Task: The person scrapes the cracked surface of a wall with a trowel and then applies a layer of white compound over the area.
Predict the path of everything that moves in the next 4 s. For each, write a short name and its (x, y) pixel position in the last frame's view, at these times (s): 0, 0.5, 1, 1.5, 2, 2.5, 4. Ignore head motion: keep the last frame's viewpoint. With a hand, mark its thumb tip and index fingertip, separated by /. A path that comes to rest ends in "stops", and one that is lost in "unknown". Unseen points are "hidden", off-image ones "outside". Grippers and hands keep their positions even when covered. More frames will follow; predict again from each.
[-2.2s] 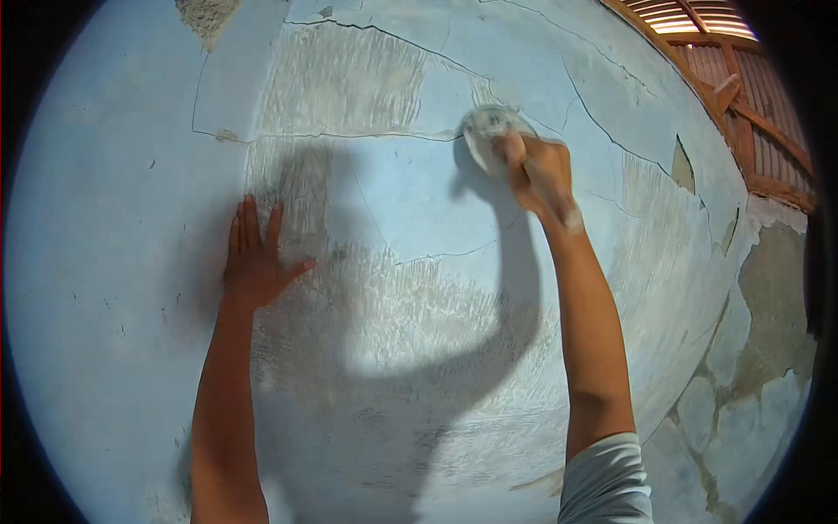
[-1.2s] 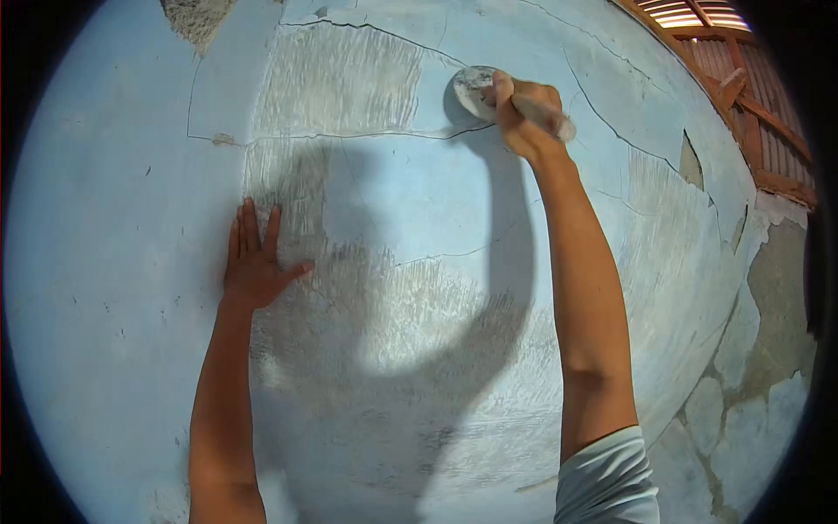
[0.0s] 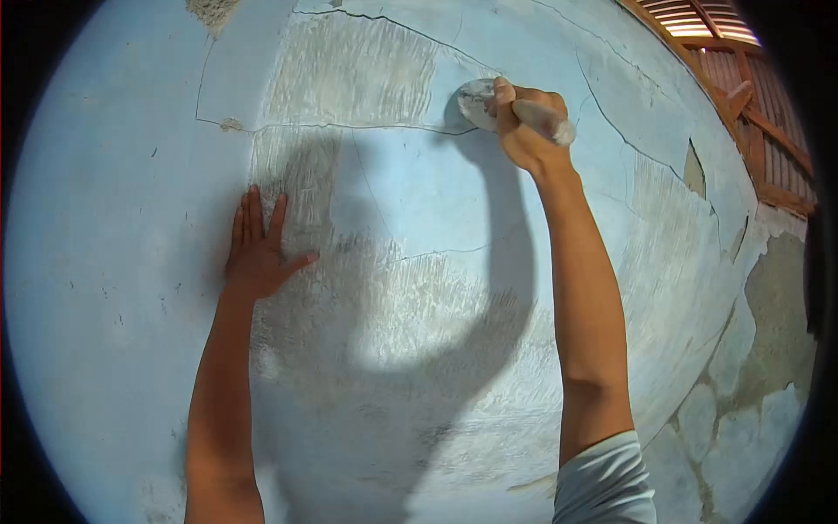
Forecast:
oval trowel with wooden handle: (511, 110) (504, 103) (509, 119) (523, 149) (531, 174) (526, 155) (522, 174)
right hand: (500, 82)/(505, 119) (496, 83)/(502, 112) (499, 91)/(507, 120) (513, 120)/(514, 148) (514, 134)/(510, 156) (518, 127)/(517, 151) (505, 142)/(509, 168)

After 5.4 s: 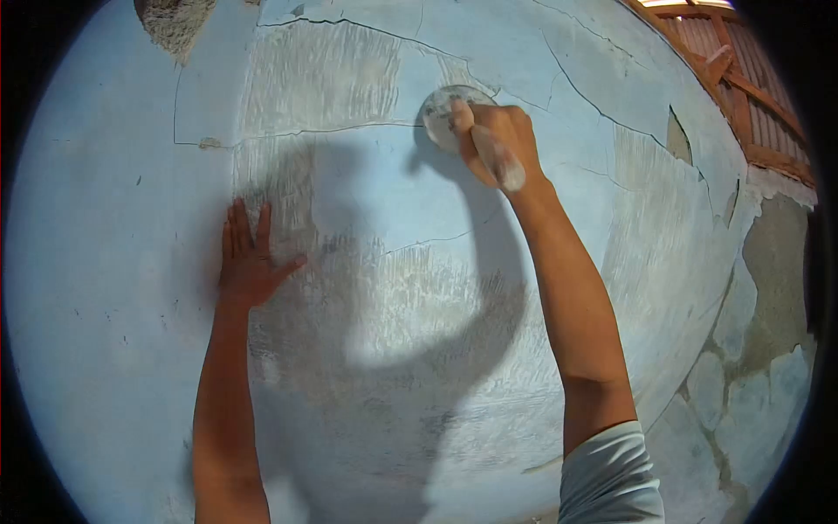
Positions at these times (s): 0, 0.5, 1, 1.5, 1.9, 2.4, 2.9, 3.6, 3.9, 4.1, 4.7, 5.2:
oval trowel with wooden handle: (471, 131) (482, 172) (459, 118) (477, 163) (478, 163) (468, 116) (479, 182) (518, 152) (506, 141) (499, 146) (484, 130) (403, 363)
right hand: (456, 110)/(474, 139) (469, 132)/(471, 156) (445, 98)/(459, 132) (465, 132)/(469, 160) (462, 130)/(475, 163) (451, 92)/(464, 126) (464, 152)/(471, 180) (508, 141)/(509, 158) (496, 135)/(504, 150) (487, 135)/(490, 150) (475, 117)/(477, 133) (407, 341)/(400, 271)

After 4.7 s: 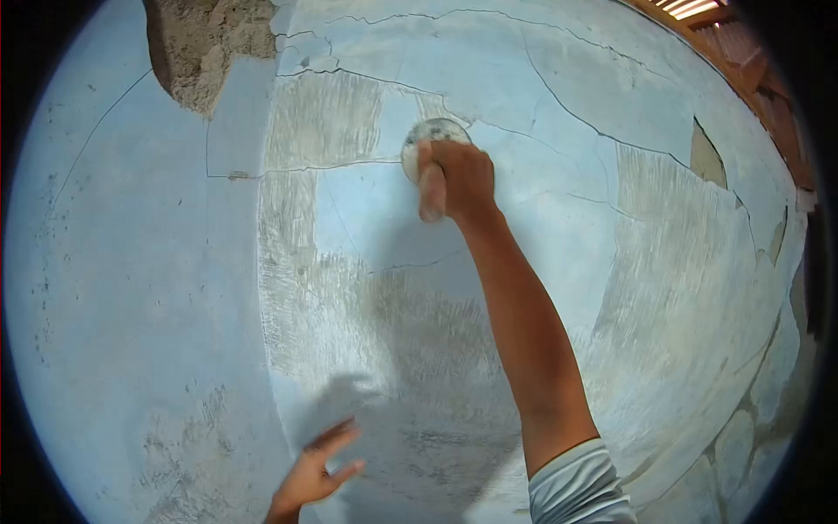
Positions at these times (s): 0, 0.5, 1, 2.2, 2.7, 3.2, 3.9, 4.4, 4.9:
oval trowel with wooden handle: (433, 164) (333, 358) (334, 306) (330, 197) (325, 189) (330, 198) (329, 199) (330, 171) (324, 213)
left hand: (364, 468)/(358, 430) (391, 362)/(334, 309) (332, 275)/(344, 248) (345, 172)/(362, 185) (338, 169)/(356, 181) (341, 176)/(352, 184) (339, 175)/(355, 183) (346, 154)/(353, 165) (340, 182)/(351, 195)
right hand: (419, 153)/(430, 167) (343, 343)/(341, 286) (357, 325)/(328, 221) (552, 218)/(560, 190) (551, 220)/(560, 190) unknown

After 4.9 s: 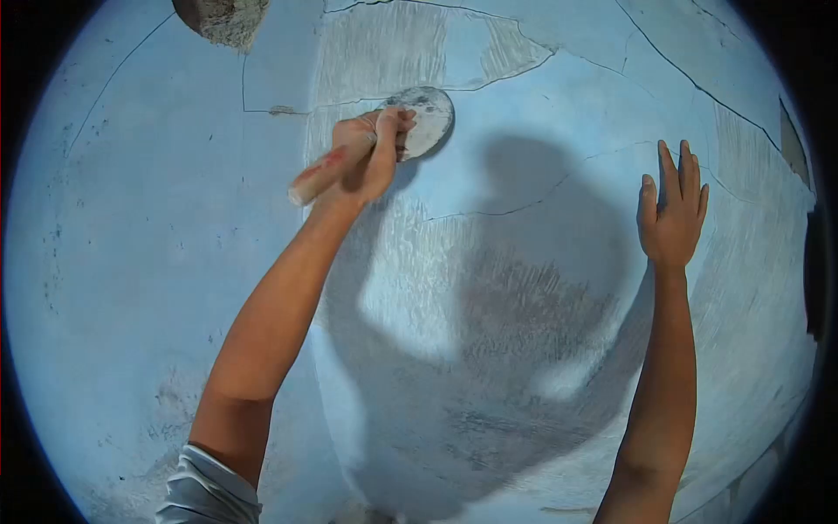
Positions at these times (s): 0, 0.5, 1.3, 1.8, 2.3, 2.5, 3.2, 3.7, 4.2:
oval trowel with wooden handle: (375, 140) (382, 99) (386, 64) (372, 117) (384, 94) (385, 82) (391, 86) (375, 142) (366, 134)
left hand: (393, 102)/(409, 122) (404, 70)/(417, 99) (404, 44)/(417, 67) (391, 79)/(410, 97) (406, 66)/(415, 86) (401, 59)/(415, 84) (415, 63)/(420, 86) (397, 104)/(409, 126) (381, 106)/(400, 127)

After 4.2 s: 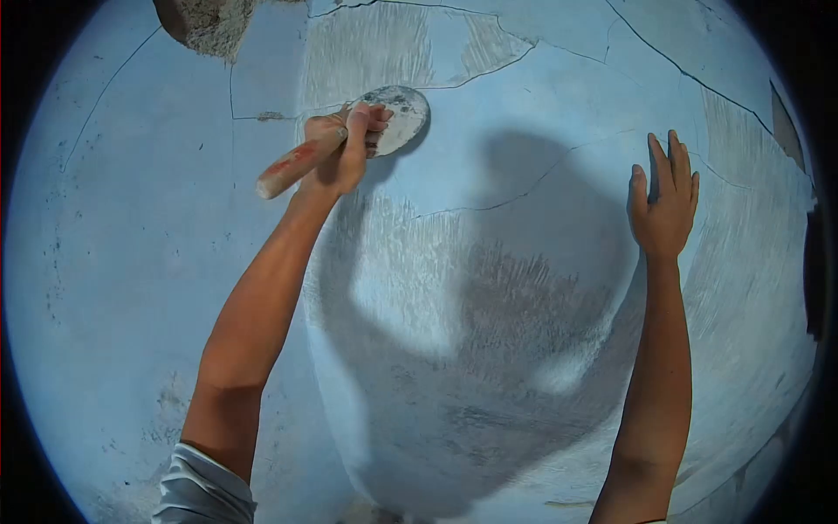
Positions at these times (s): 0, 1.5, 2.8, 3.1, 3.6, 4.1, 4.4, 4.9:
oval trowel with wooden handle: (348, 136) (372, 134) (386, 141) (396, 128) (396, 111) (391, 125) (388, 122) (381, 281)
left hand: (361, 108)/(382, 127) (388, 103)/(404, 125) (405, 105)/(419, 124) (416, 100)/(425, 122) (414, 83)/(424, 107) (419, 89)/(421, 112) (405, 90)/(419, 115) (384, 249)/(410, 262)
right hand: (642, 170)/(652, 137) (643, 171)/(653, 139) (643, 173)/(654, 142) (644, 172)/(653, 139) (645, 172)/(654, 140) (645, 173)/(655, 141) (644, 172)/(653, 140) (649, 257)/(668, 223)

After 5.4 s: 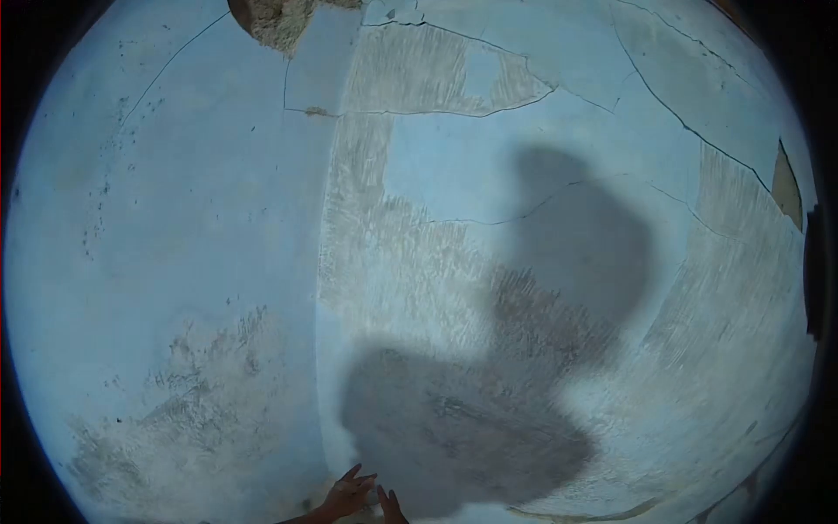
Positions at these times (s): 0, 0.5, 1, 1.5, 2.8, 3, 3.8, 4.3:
oval trowel with wooden handle: (375, 499) (383, 490) (410, 290) (482, 172) (518, 121) (498, 119) (497, 127) (507, 140)
left hand: (372, 490)/(375, 479) (400, 497)/(398, 470) (418, 266)/(432, 240) (530, 221)/(526, 114) (456, 235)/(419, 157) stops
right hand: (358, 522)/(374, 487) (367, 498)/(382, 471) (430, 337)/(418, 301) (464, 177)/(480, 133) (509, 137)/(507, 118) (501, 127)/(504, 126) (493, 129)/(502, 130) (501, 137)/(508, 140)

